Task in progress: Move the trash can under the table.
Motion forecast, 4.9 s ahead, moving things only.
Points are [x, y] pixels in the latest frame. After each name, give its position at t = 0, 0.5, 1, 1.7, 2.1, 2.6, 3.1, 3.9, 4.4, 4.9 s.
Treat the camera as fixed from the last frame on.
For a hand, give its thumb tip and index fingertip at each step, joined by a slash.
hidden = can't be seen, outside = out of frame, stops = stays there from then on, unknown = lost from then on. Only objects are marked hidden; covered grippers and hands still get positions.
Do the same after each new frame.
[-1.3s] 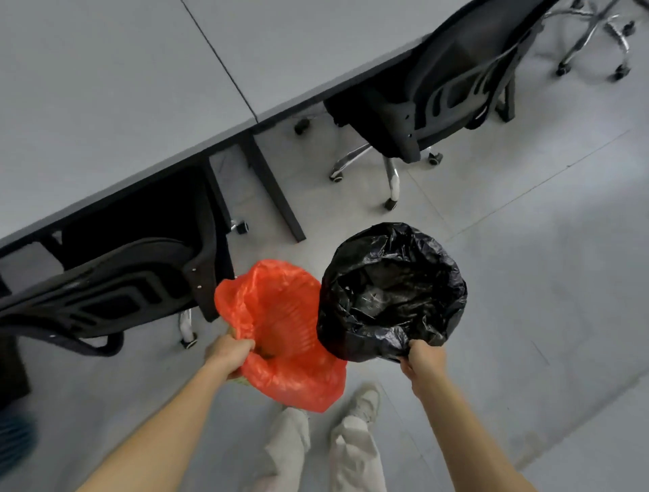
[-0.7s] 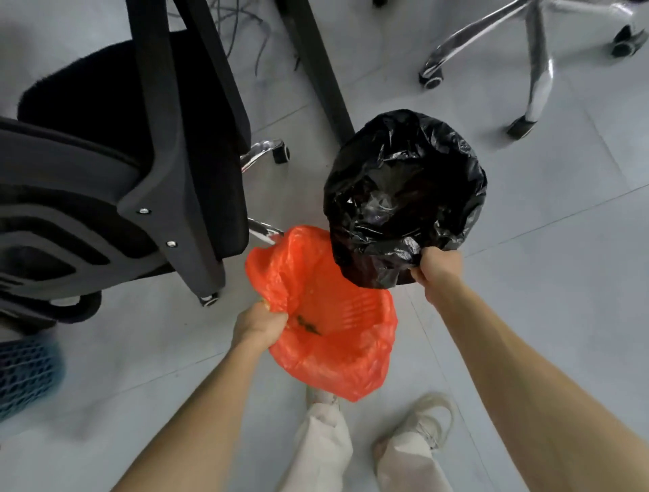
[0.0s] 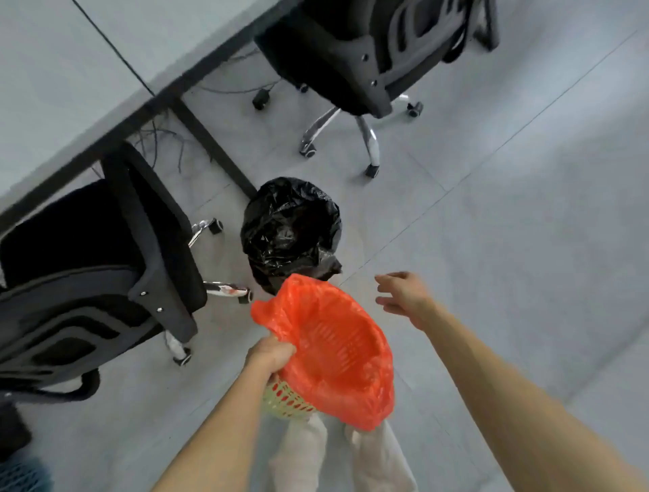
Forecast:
trash can with orange bag: [327, 350] outside outside outside outside outside outside outside outside outside
left hand: [294, 351]/[291, 354] outside outside outside outside outside outside outside outside outside
right hand: [377, 275]/[382, 280] outside outside outside outside outside outside outside outside outside

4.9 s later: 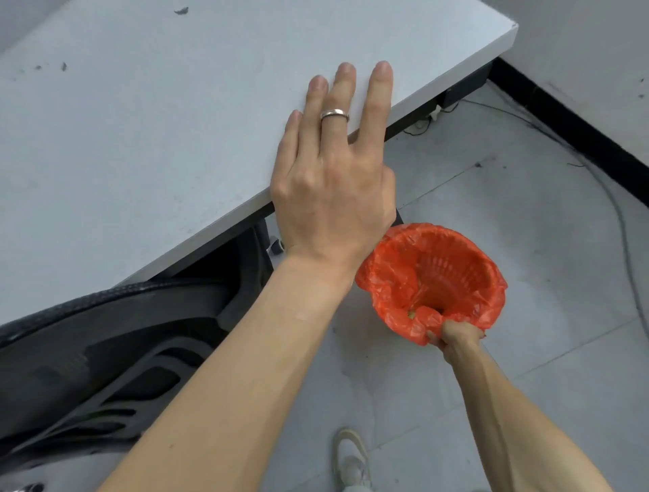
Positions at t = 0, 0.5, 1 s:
trash can with orange bag: [433, 282] [436, 301] [434, 304]
left hand: [349, 159]/[365, 76] [348, 163]/[370, 64] [340, 140]/[352, 31]
right hand: [448, 323]/[478, 329] [441, 335]/[476, 346] [442, 214]/[437, 194]

